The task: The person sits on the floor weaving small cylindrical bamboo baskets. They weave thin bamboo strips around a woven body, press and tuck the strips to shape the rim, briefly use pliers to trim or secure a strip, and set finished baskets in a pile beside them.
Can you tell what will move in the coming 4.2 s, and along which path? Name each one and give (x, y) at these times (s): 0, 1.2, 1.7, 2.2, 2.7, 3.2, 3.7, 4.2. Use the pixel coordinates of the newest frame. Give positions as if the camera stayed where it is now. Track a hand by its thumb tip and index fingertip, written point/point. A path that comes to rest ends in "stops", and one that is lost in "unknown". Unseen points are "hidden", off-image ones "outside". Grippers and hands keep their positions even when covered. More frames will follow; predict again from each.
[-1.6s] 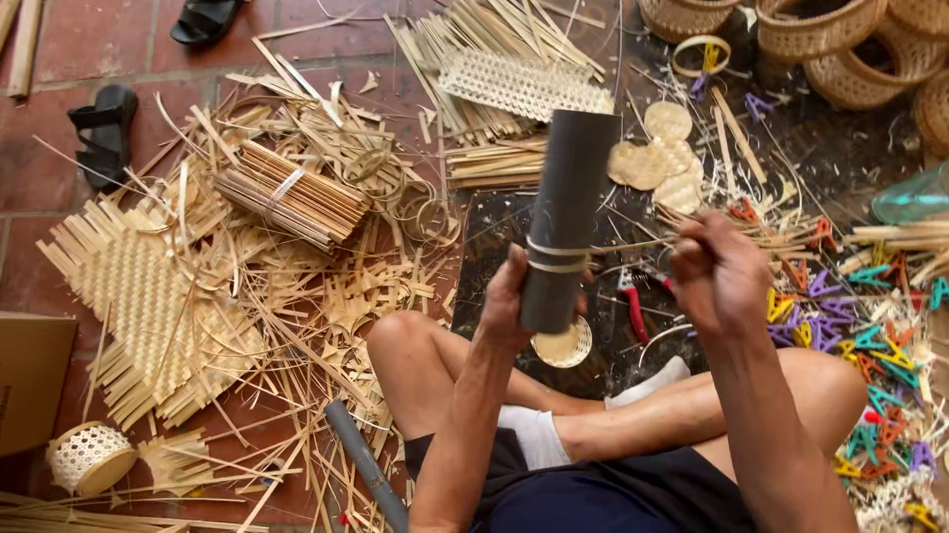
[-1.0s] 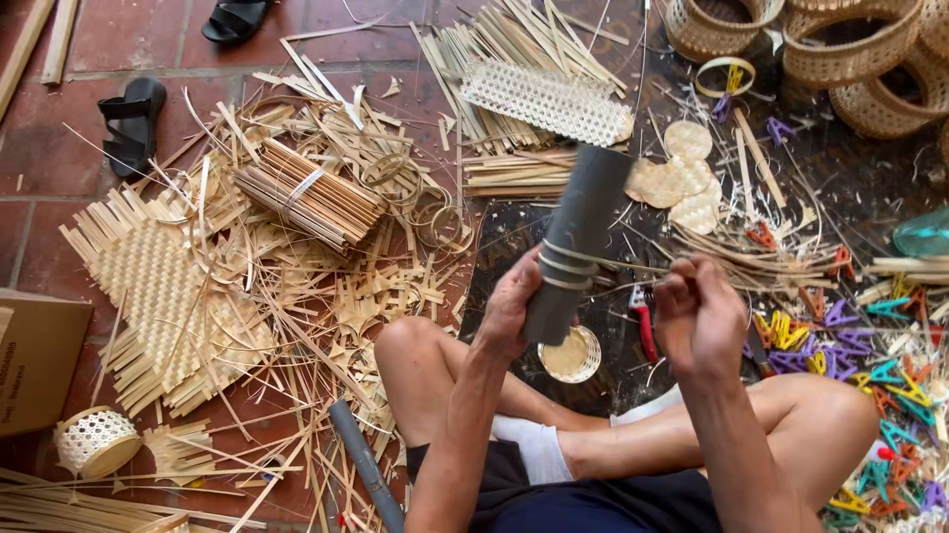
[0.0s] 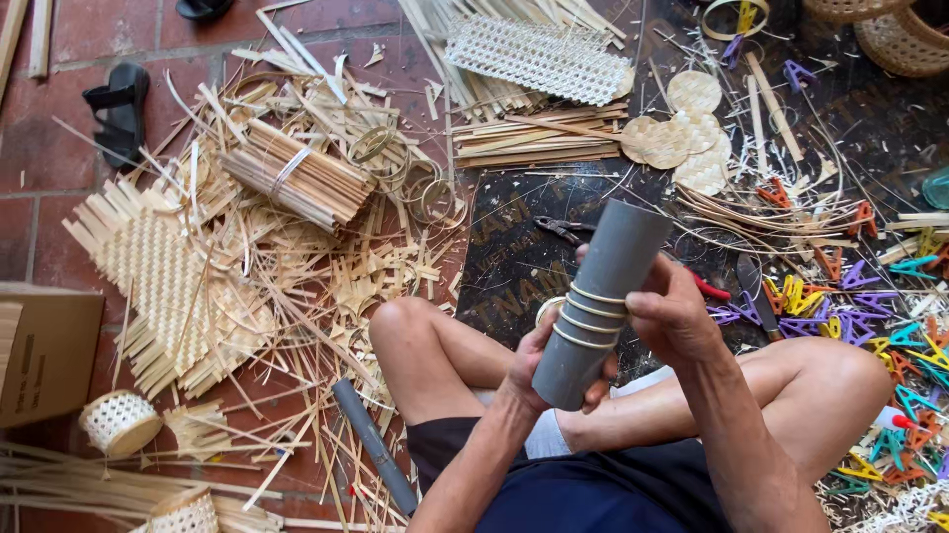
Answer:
wide grey plastic pipe: (601, 303) (373, 290) (377, 322) (307, 374) (320, 384) stops
long thin bamboo strip: (590, 317) (419, 371) (549, 252) (623, 198) (631, 133) (650, 155) (619, 190) (594, 194)
red-handled pruning shears: (700, 284) (700, 284) (700, 284) (700, 284) (700, 284) (678, 258) (674, 235) (650, 274)
left hand: (546, 303)/(615, 316) (342, 325)/(373, 289) (385, 370)/(334, 336) (341, 320)/(332, 308) (589, 169)/(591, 180) (621, 178)/(617, 190) (636, 194)/(630, 203) (611, 129)/(617, 130)
right hand: (638, 301)/(614, 248) (474, 337)/(466, 329) (536, 223)/(525, 234) (679, 211)/(677, 228) (668, 247)/(687, 235) (657, 281)/(662, 278) (648, 258)/(652, 250) (637, 289)/(668, 258)

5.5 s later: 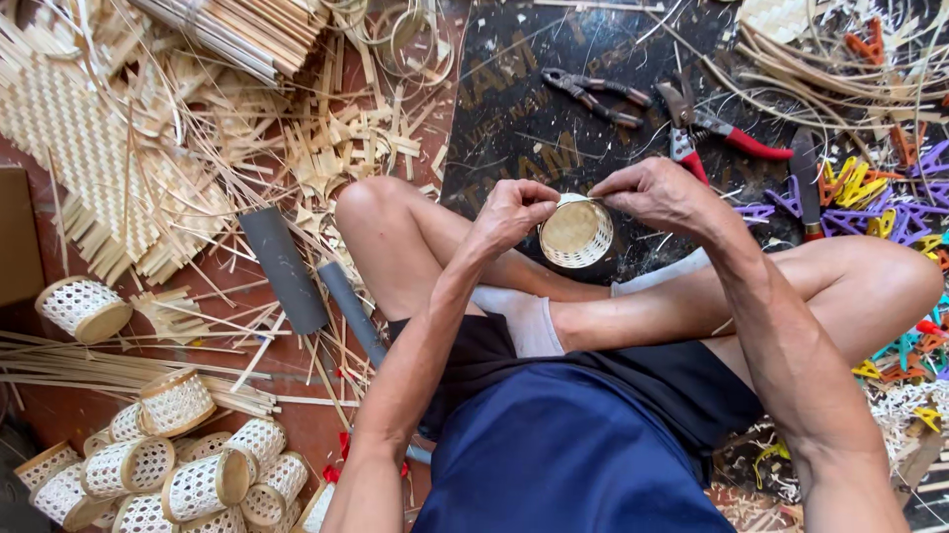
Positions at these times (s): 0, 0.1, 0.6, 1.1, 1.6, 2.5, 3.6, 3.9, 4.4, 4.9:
long thin bamboo strip: (575, 198) (576, 203) (571, 221) (568, 226) (571, 226) (563, 223) (564, 220) (560, 221) (619, 181) (629, 192)
small woven bamboo basket: (575, 232) (577, 236) (576, 253) (573, 258) (572, 261) (566, 258) (556, 256) (576, 247) (570, 246) (580, 253)
left hand: (553, 206)/(557, 198) (554, 211)/(557, 207) (550, 223)/(557, 222) (560, 235)/(559, 232) (564, 233)/(559, 235) (557, 234)/(549, 234) (553, 222)/(551, 216) (549, 231)/(548, 231) (543, 248)/(546, 241) (555, 253)/(559, 246)
right hand: (604, 204)/(593, 198) (607, 205)/(594, 198) (603, 225)/(588, 217) (593, 234)/(579, 228) (585, 231)/(582, 225) (576, 228)/(571, 223) (570, 226)/(573, 223) (579, 219)/(579, 208) (550, 239)/(549, 241) (562, 244)/(565, 239)

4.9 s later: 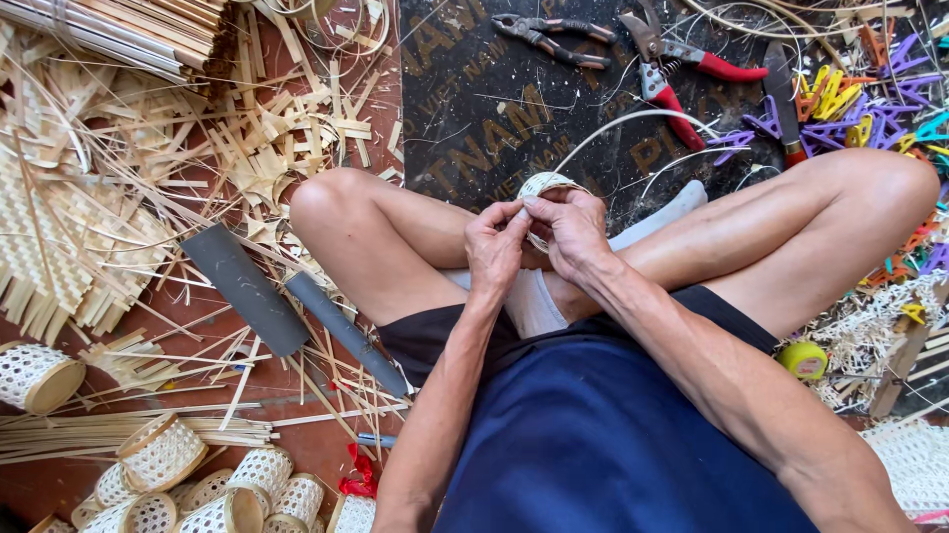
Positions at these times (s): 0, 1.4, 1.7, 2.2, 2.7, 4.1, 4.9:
small woven bamboo basket: (553, 207) (557, 214) (557, 212) (557, 215) (563, 217) (571, 216) (577, 219)
left hand: (527, 211)/(530, 204) (531, 229)/(529, 215) (527, 223)/(528, 209) (534, 237)/(537, 226) (543, 236)/(542, 227) (533, 218)/(535, 204) (542, 196)/(550, 190)
right hand: (533, 200)/(535, 195) (550, 190)/(548, 192) (539, 202)/(537, 203) (528, 218)/(533, 218) (534, 218)/(539, 224) (559, 223)/(556, 214) (577, 188)/(588, 187)

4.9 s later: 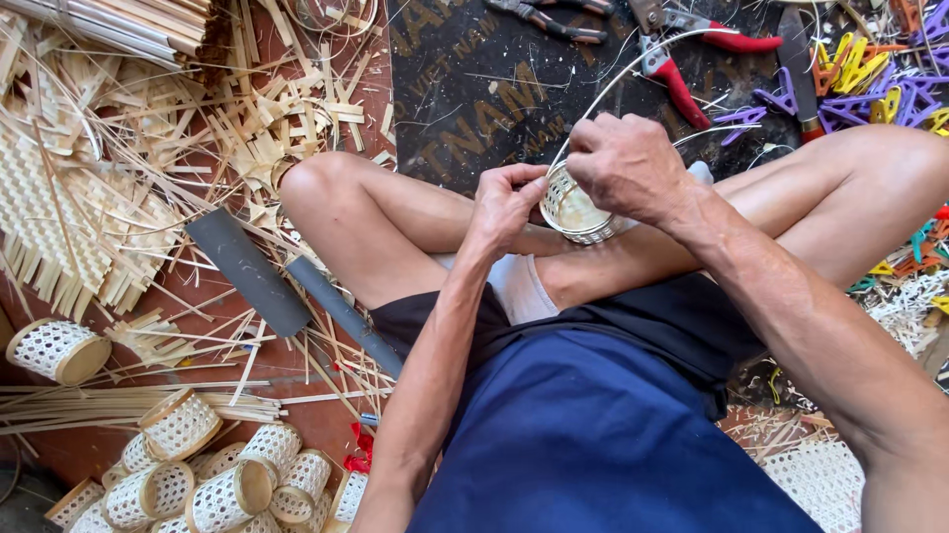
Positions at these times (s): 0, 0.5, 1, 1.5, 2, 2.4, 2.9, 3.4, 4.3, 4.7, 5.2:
long thin bamboo strip: (601, 96) (613, 90) (567, 180) (573, 196) (568, 203) (565, 204) (558, 188) (545, 192) (505, 119) (465, 129) (578, 118)
small woven bamboo basket: (581, 203) (591, 203) (584, 209) (583, 217) (576, 220) (576, 221) (572, 215) (563, 212) (562, 195) (575, 218) (549, 202)
left hand: (547, 180)/(556, 173) (557, 177)/(563, 169) (555, 202)/(556, 187) (560, 214)/(561, 200) (559, 220)/(554, 211) (563, 218)/(552, 211) (547, 209)/(542, 206) (538, 207)/(533, 207) (503, 220)/(501, 212) (501, 255)/(504, 239) (523, 213)/(519, 210)
right hand: (579, 170)/(591, 169) (577, 166)/(589, 144) (579, 171)/(589, 163) (593, 190)/(595, 182) (578, 200)/(584, 194) (571, 207)/(580, 193) (574, 183)/(590, 178) (559, 185)/(562, 178) (586, 198)/(606, 156) (560, 257)/(578, 205) (522, 232)/(526, 211)

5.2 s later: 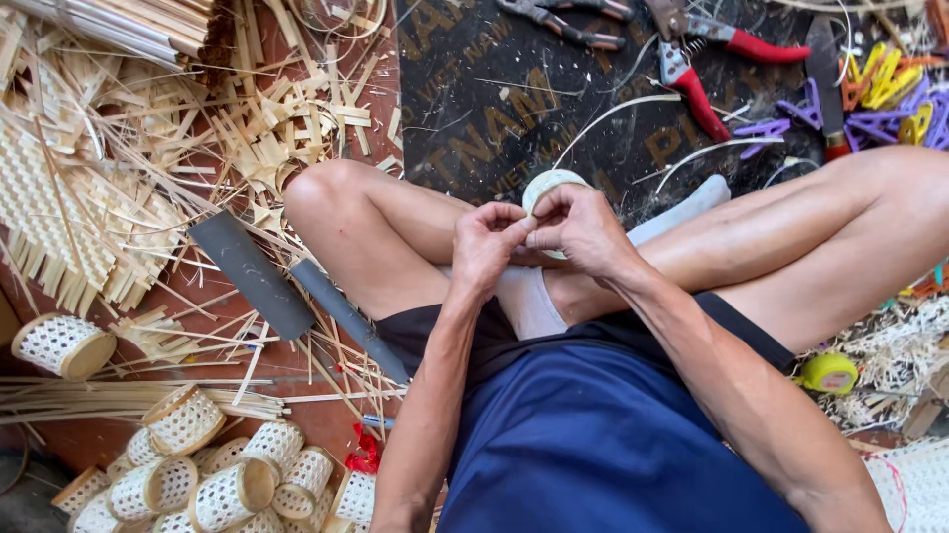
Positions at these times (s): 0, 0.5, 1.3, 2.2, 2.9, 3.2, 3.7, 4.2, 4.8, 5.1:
long thin bamboo strip: (593, 123) (611, 137) (591, 123) (562, 101) (560, 145) (542, 181) (587, 144) (589, 141) (593, 137) (597, 143)
small woven bamboo basket: (559, 209) (574, 210) (568, 209) (571, 198) (568, 206) (565, 208) (573, 212) (583, 214) stops
left hand: (532, 219)/(528, 215) (545, 220)/(543, 223) (539, 209)/(538, 208) (537, 193)/(532, 180) (541, 204)/(539, 194) (542, 195)/(544, 183) (546, 205)/(543, 191) (555, 224)/(554, 203) stops
right hand: (531, 240)/(535, 218) (541, 241)/(545, 222) (545, 237)/(543, 214) (569, 159)/(570, 155) (560, 177)/(568, 169) (553, 179)/(559, 169) (582, 198)/(583, 184) (565, 194)/(567, 196) (558, 240)/(557, 228) (557, 240)/(560, 231)

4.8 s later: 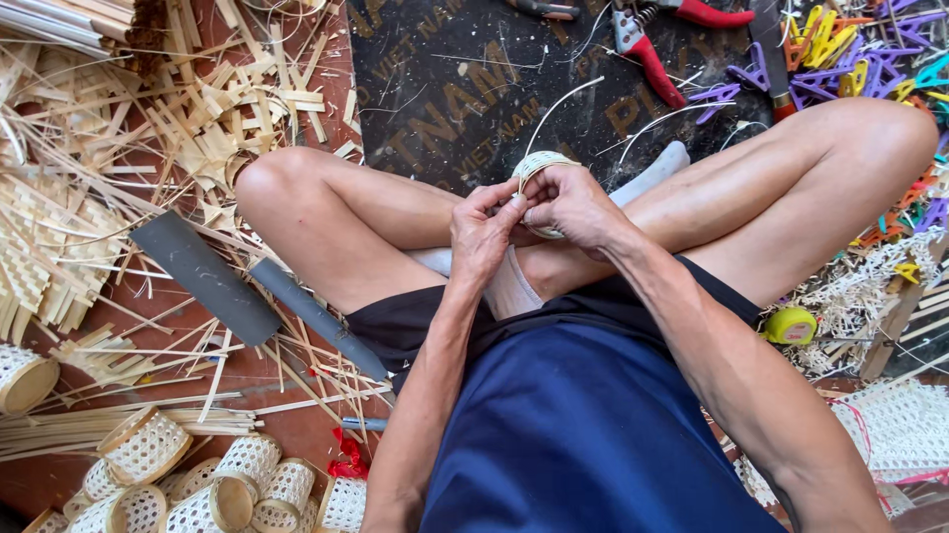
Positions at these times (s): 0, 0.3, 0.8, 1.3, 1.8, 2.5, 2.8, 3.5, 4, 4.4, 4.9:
long thin bamboo strip: (549, 113) (553, 119) (555, 113) (534, 176) (542, 184) (524, 182) (517, 184) (513, 178) (532, 232) (537, 283) (558, 240)
small woven bamboo basket: (547, 191) (549, 194) (550, 192) (554, 197) (554, 205) (539, 204) (538, 202) (533, 198) (575, 210) (594, 221) (545, 200)
left hand: (522, 199)/(519, 180) (520, 199)/(522, 183) (521, 192)/(522, 178) (526, 194)/(526, 185) (536, 194)/(531, 189) (510, 198)/(509, 192) (516, 233)/(503, 202) (512, 232)/(497, 193) (510, 287)/(498, 238) (522, 313)/(505, 262) (524, 309)/(497, 254)
right hand: (523, 218)/(521, 206) (522, 219)/(524, 210) (539, 210)/(530, 195) (542, 162)/(557, 156) (551, 179)/(556, 172) (543, 172)/(545, 165) (541, 169)/(539, 163) (540, 167)/(540, 163) (587, 246)/(585, 221) (581, 299)/(569, 265) (619, 228)/(615, 196)

